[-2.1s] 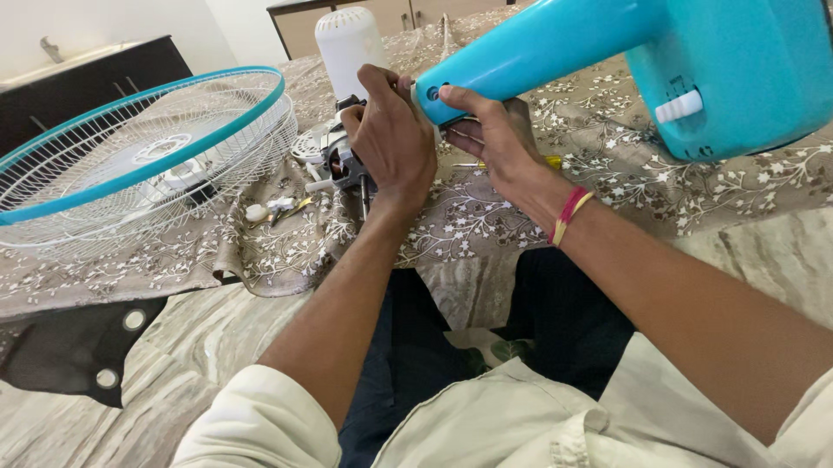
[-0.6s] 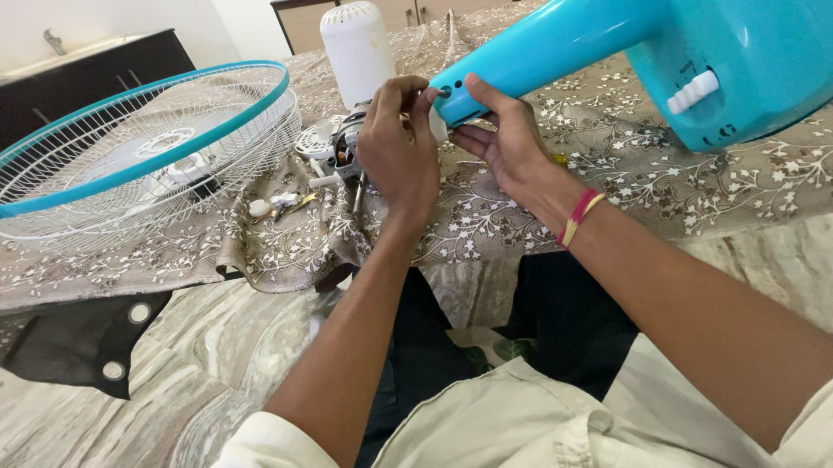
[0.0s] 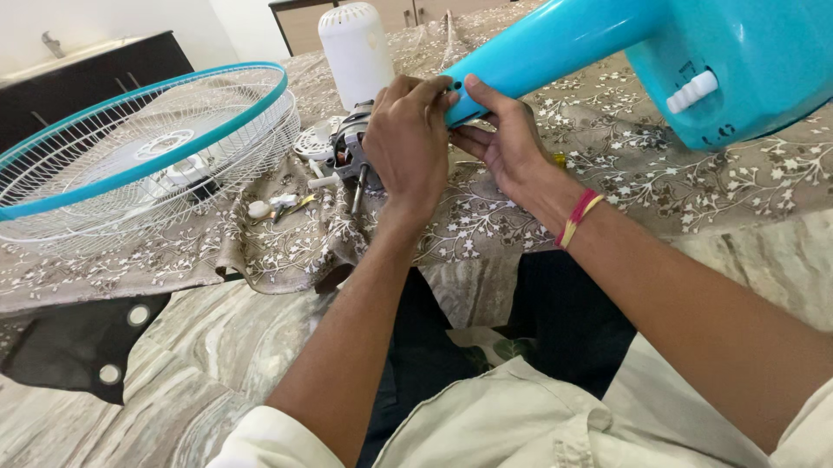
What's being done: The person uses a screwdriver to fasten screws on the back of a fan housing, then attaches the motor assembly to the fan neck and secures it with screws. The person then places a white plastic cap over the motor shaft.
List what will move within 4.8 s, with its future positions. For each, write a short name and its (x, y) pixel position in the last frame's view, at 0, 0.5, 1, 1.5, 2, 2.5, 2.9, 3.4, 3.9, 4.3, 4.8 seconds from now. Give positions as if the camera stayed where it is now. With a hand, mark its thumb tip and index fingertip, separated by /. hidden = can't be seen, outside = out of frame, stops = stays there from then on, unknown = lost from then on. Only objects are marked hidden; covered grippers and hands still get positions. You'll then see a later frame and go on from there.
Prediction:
turquoise fan stand with base: (657, 29) (650, 29) (632, 25) (628, 24) (612, 36) (611, 37) (615, 37) (610, 36) (609, 37) (607, 37) (618, 37)
yellow screwdriver: (557, 159) (557, 159) (557, 159) (557, 159) hidden hidden hidden hidden (555, 160) (547, 137) outside
left hand: (449, 92)/(442, 80) (455, 139)/(433, 68) (460, 137)/(448, 98) (460, 138)/(450, 101) (448, 131)/(450, 137) (436, 101)/(464, 129) (438, 106)/(458, 129) (439, 102)/(455, 130) (441, 103)/(454, 130) (444, 104)/(450, 126) (443, 108)/(447, 125)
right hand: (475, 80)/(462, 91) (475, 83)/(465, 102) (481, 87)/(464, 104) (484, 93)/(464, 110) (475, 99)/(467, 120) (475, 98)/(475, 112) (476, 102)/(478, 108) (474, 101)/(479, 108) (534, 157)/(554, 137) (561, 144)/(560, 142) outside

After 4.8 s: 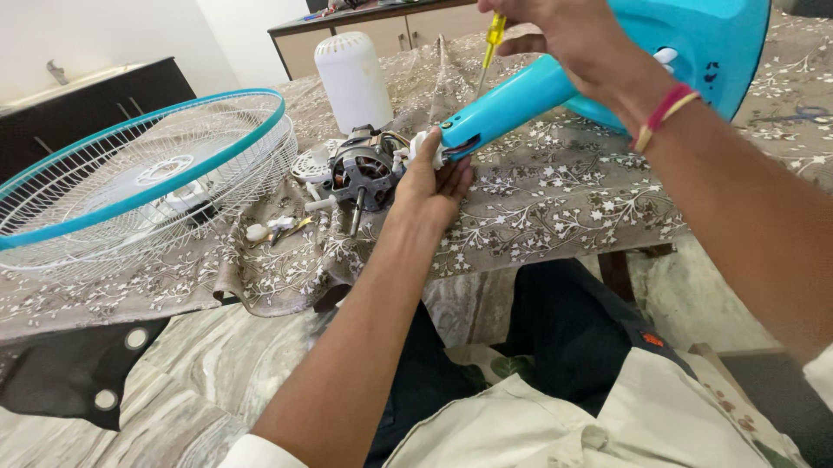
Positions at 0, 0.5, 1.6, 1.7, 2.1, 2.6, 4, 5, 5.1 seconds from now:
yellow screwdriver: (493, 36) (445, 52) (432, 54) (429, 53) (431, 55) (431, 58) stops
right hand: (491, 1)/(488, 8) (438, 32)/(438, 24) (418, 22)/(419, 15) (418, 14)/(404, 15) (412, 20)/(406, 11) (416, 14)/(402, 15) (418, 27)/(412, 15) (417, 31)/(405, 20) (422, 21)/(402, 17)

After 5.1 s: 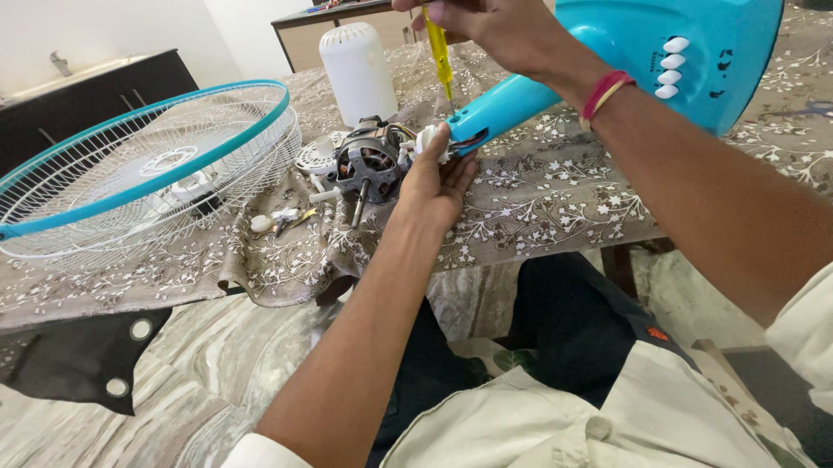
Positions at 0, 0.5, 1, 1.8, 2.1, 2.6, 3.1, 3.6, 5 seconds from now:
yellow screwdriver: (440, 53) (435, 54) (441, 51) (437, 51) (440, 51) (447, 53) (459, 37) (509, 77) (454, 35)
left hand: (442, 129)/(447, 136) (442, 130)/(444, 136) (442, 130)/(445, 137) (443, 129)/(444, 136) (442, 130)/(444, 137) (439, 132)/(444, 139) (447, 145)/(455, 150) (429, 157)/(411, 129) (453, 160)/(430, 126)
right hand: (425, 14)/(406, 10) (425, 12)/(410, 12) (426, 13)/(407, 5) (418, 25)/(421, 9) (428, 23)/(411, 15) (425, 43)/(435, 15) outside/(445, 4) (510, 144)/(483, 90) outside

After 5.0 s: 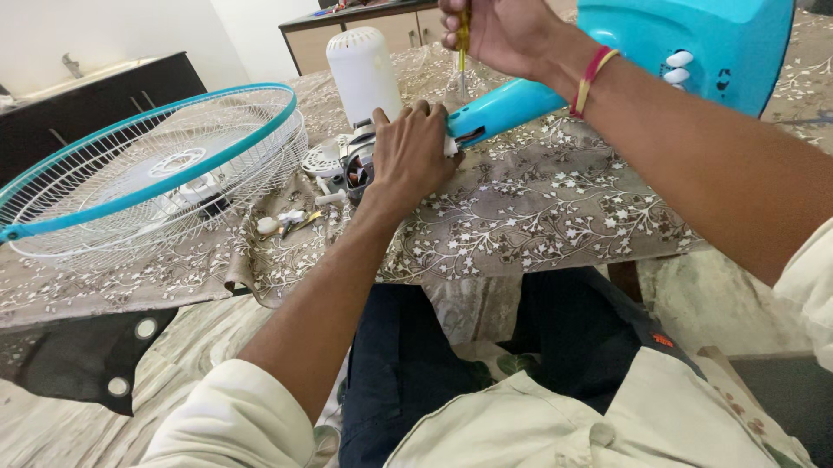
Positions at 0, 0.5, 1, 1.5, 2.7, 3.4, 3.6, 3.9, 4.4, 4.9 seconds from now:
yellow screwdriver: (463, 36) (447, 50) (447, 50) (436, 53) (445, 55) (439, 52) (443, 52) (475, 59) (467, 51) (458, 54)
left hand: (461, 161)/(438, 127) (456, 161)/(436, 132) (459, 163)/(437, 132) (459, 162)/(437, 135) (466, 161)/(439, 146) (465, 161)/(440, 145) (464, 159)/(441, 142) (463, 160)/(441, 141) (463, 158)/(437, 133) (464, 159)/(436, 135)
right hand: outside/(465, 1) outside/(426, 18) outside/(412, 13) (434, 13)/(402, 17) (435, 32)/(412, 21) (429, 49)/(424, 30) (425, 50)/(438, 25) (441, 55)/(462, 36) (456, 40)/(431, 15) (442, 53)/(439, 29)

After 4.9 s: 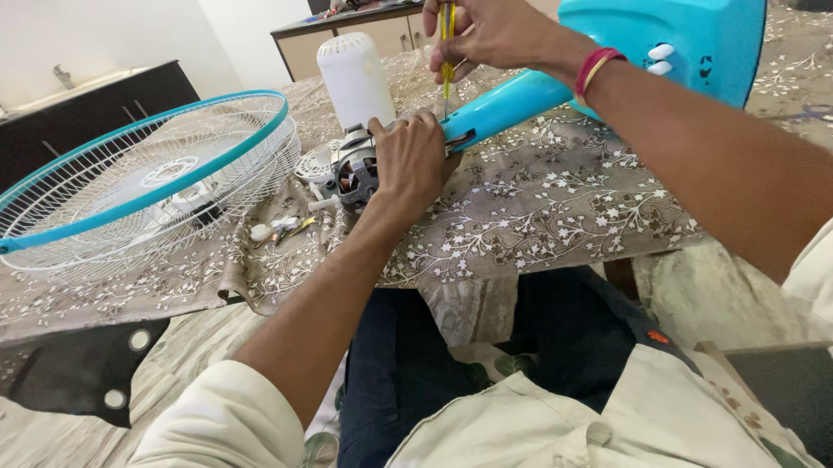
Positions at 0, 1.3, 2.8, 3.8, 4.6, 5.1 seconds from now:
turquoise fan stand with base: (601, 56) (601, 60) (606, 59) (600, 63) (657, 45) (656, 46)
grey metal fan motor: (363, 168) (362, 162) (382, 165) (379, 166) (424, 145) (426, 148)
yellow screwdriver: (448, 56) (499, 83) (481, 191) (514, 194) stops
left hand: (456, 160)/(427, 137) (455, 153)/(430, 131) (316, 123)/(321, 130) (386, 206)/(350, 145) (428, 183)/(396, 123) (432, 188)/(397, 127)
right hand: (431, 55)/(428, 31) (510, 143)/(484, 91) (486, 202)/(486, 183) (447, 167)/(410, 131) (495, 127)/(464, 118) (486, 153)/(455, 126)

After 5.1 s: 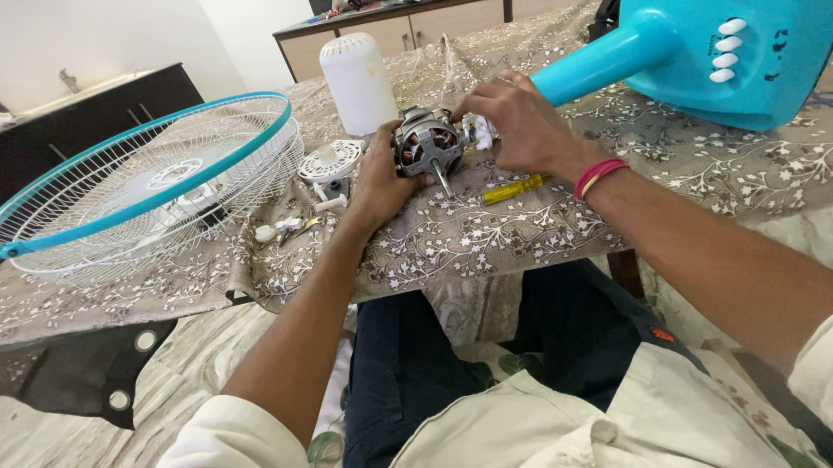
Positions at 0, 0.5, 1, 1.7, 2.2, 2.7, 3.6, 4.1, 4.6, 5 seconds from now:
bolt with white plastic knob: (288, 226) (288, 226) (288, 226) (288, 226) (288, 226) (288, 226) (394, 127) (485, 41) (507, 70) (501, 73)
left hand: (435, 183)/(399, 122) (428, 186)/(396, 123) (423, 183)/(394, 138) (367, 166)/(362, 139) (269, 184)/(271, 171) (265, 229)/(278, 209) (392, 131)/(392, 118) (433, 129)/(425, 115) (452, 147)/(421, 112) (448, 146)/(417, 112)
right hand: (490, 147)/(457, 121) (472, 151)/(455, 114) (467, 140)/(462, 110) (561, 46)/(569, 31) (527, 62)/(536, 45) (521, 66)/(529, 49) (437, 137)/(432, 109) (486, 56)/(479, 33) (511, 77)/(502, 58) (506, 73)/(518, 65)

